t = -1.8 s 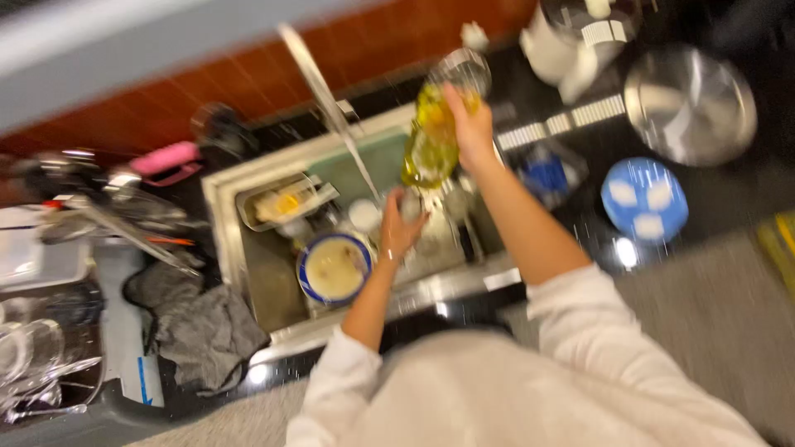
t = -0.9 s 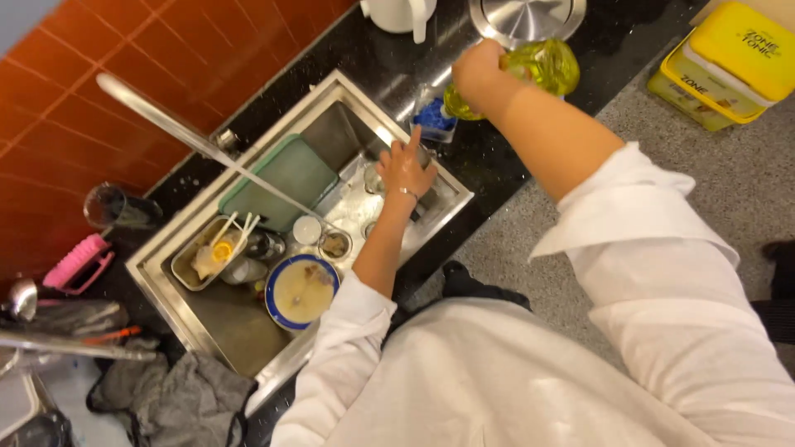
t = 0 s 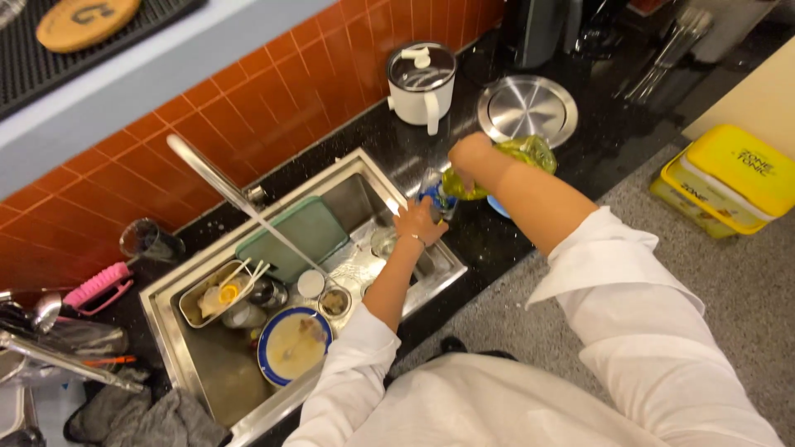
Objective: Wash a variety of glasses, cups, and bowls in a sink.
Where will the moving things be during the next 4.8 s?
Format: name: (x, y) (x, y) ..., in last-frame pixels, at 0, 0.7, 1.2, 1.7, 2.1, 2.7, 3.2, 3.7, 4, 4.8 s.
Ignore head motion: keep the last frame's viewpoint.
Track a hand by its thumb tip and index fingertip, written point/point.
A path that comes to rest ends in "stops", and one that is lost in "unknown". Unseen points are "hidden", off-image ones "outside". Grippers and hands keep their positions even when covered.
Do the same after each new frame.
yellow dish soap bottle: (499, 166) (496, 164) (505, 161) (495, 207) (482, 183) (358, 174) (310, 162) (317, 170) stops
small metal mesh strainer: (431, 215) (431, 216) (419, 216) (392, 220) (386, 230) (363, 260) (356, 264) (398, 242) (394, 235) (311, 315)
clear plastic sponge container: (437, 195) (437, 195) (437, 195) (437, 195) (437, 195) (437, 195) (447, 192) (457, 190) (461, 189) (336, 268)
blue scrub sponge: (436, 199) (436, 199) (436, 199) (436, 199) (436, 199) (436, 199) (447, 197) (457, 195) (462, 194) (342, 269)
left hand: (445, 228)/(428, 202) (445, 232)/(429, 209) (435, 220)/(418, 202) (405, 217)/(390, 208) (398, 224)/(387, 218) (354, 245)/(356, 243) (348, 251)/(352, 246) (403, 239)/(394, 231) (402, 230)/(388, 223) (318, 306)/(307, 310)
right hand: (471, 195)/(464, 169) (473, 199)/(468, 174) (477, 192)/(471, 165) (480, 207)/(502, 207) (489, 175)/(500, 171) (374, 162)/(378, 153) (321, 158)/(321, 147) (432, 201)/(431, 162) (477, 222)/(479, 176) (365, 283)/(350, 247)

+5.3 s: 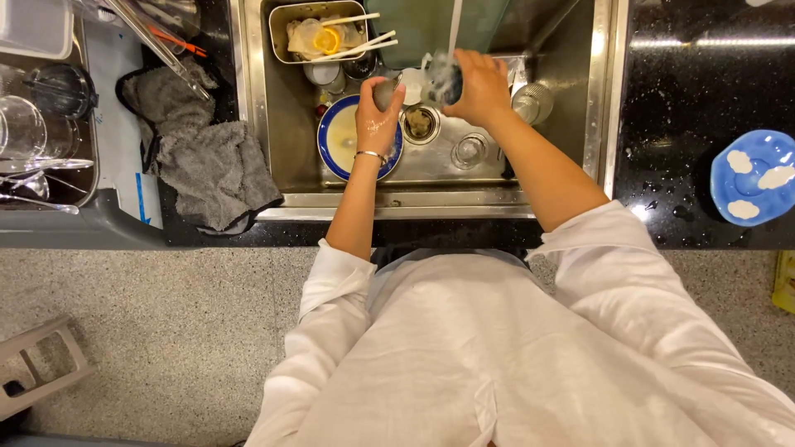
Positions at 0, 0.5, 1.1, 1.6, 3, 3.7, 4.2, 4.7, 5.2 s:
small metal mesh strainer: (386, 94) (390, 93) (399, 89) (392, 88) (549, 89) (566, 77) (504, 62) (446, 92) (447, 69)
clear plastic sponge container: (441, 79) (442, 87) (452, 89) (456, 88) (693, 108) (685, 99) stops
blue scrub sponge: (447, 83) (447, 91) hidden hidden hidden (692, 96) (577, 64) (463, 82) (504, 76)
left hand: (402, 89)/(384, 81) (406, 86)/(385, 76) (416, 81)/(395, 75) (398, 68)/(384, 72) (550, 59)/(546, 75) (567, 48)/(564, 63) (489, 45)/(509, 53) (443, 60)/(445, 54) (440, 43)/(447, 60)
right hand: (442, 112)/(456, 51) (441, 123)/(450, 59) (444, 120)/(454, 55) (441, 116)/(451, 52) (614, 106)/(643, 82) (638, 96)/(646, 80) (524, 63)/(535, 33) (454, 85)/(445, 63) (504, 70)/(504, 60)

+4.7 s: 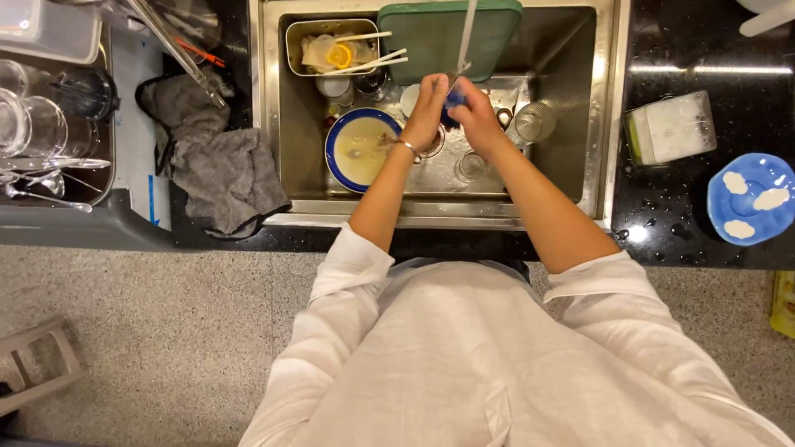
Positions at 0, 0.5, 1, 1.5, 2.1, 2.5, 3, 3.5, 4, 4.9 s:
small metal mesh strainer: (445, 109) (446, 87) (443, 102) (429, 89) (433, 73) (440, 77) (451, 76) (433, 61) (463, 61) (453, 64)
blue scrub sponge: (456, 99) (493, 99) (458, 85) (450, 57) (471, 124) (481, 135) (485, 134) (497, 133) (491, 146) (498, 147)
left hand: (443, 79)/(446, 74) (441, 63)/(447, 79) (446, 93)/(457, 96) (438, 85)/(435, 103) (445, 44)/(436, 56) (433, 72)/(436, 71) (446, 55)/(442, 48) (407, 43)/(421, 42) (467, 47)/(469, 50) (432, 54)/(443, 49)
right hand: (452, 103)/(444, 82) (501, 91)/(500, 82) (458, 74)/(452, 64) (458, 62)/(447, 67) (473, 115)/(469, 115) (483, 134)/(483, 132) (486, 128)/(483, 125) (498, 130)/(495, 127) (491, 143)/(493, 136) (498, 141)/(494, 139)

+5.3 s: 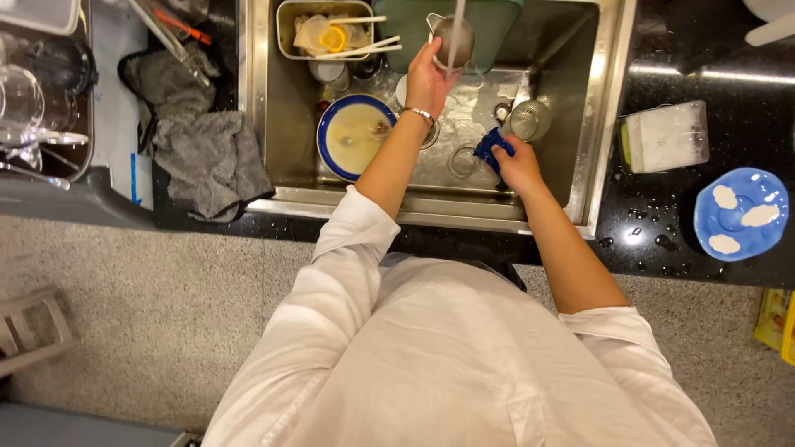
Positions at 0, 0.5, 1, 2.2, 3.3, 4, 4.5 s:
small metal mesh strainer: (452, 42) (455, 73) (438, 54) (445, 60) (442, 62) (442, 63) (458, 59)
left hand: (434, 40)/(443, 40) (417, 44)/(447, 52) (409, 38)/(433, 33) (423, 30)/(437, 44) (424, 40)/(432, 37) (426, 51)/(432, 56) (480, 25)/(462, 53)
right hand: (494, 145)/(492, 145) (489, 145)/(487, 143) (491, 144)/(489, 142) (483, 150)/(487, 142) stops

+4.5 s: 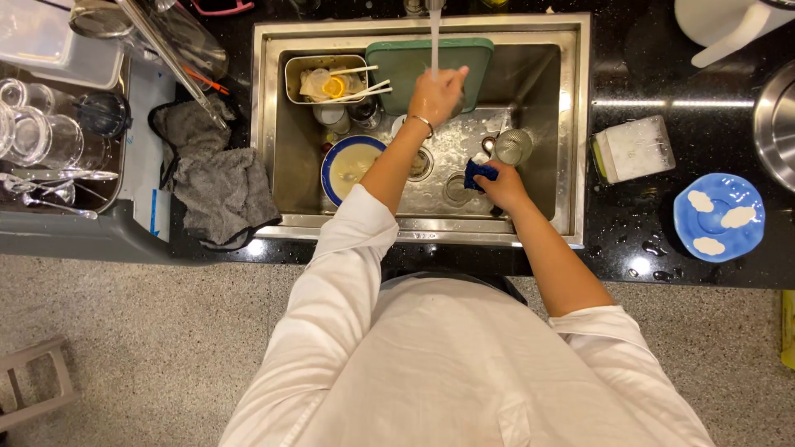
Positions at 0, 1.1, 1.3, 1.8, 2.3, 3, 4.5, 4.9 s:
small metal mesh strainer: (450, 97) (442, 93) (441, 110) (436, 104) (424, 138) (319, 130) (43, 151) (43, 151)
blue scrub sponge: (479, 174) (475, 175) (475, 178) (472, 174) (478, 184) (424, 158) (235, 129) (439, 121)
left hand: (467, 68)/(453, 92) (471, 78)/(445, 92) (440, 94)/(440, 106) (437, 92)/(440, 92) (427, 142)/(420, 153) (311, 138)/(319, 135) (125, 186)/(118, 183) (300, 158)/(308, 156)
right hand: (474, 177)/(477, 172) (472, 179)/(477, 171) (470, 180)/(474, 176) (468, 177)/(471, 169) (474, 189)/(476, 180) (424, 161)/(427, 152) (233, 130)/(236, 122) (449, 122)/(452, 110)

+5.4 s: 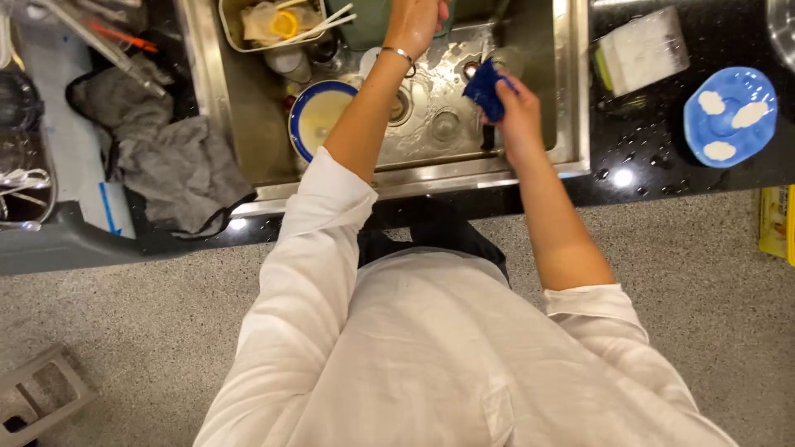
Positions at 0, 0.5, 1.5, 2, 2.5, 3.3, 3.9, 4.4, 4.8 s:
blue scrub sponge: (487, 89) (481, 80) (442, 73) (384, 78) (371, 84) (395, 76) (410, 58) (400, 71) (406, 98)
small white cup: (370, 62) (364, 49) (426, 90) (385, 71) (388, 77) (405, 74) (409, 78) (397, 79) (406, 77)
left hand: outside/(445, 6) (395, 78)/(365, 31) (427, 79)/(435, 89) (374, 41)/(408, 60) (367, 50)/(406, 61) (397, 50)/(409, 50) (398, 49)/(413, 48) (403, 40)/(420, 56) (407, 49)/(422, 57)
right hand: (503, 81)/(496, 71) (486, 79)/(481, 71) (459, 74)/(448, 69) (378, 118)/(389, 78) (362, 126)/(376, 77) (385, 103)/(396, 100) (400, 66)/(410, 51) (404, 97)/(394, 86) (415, 101)/(408, 90)

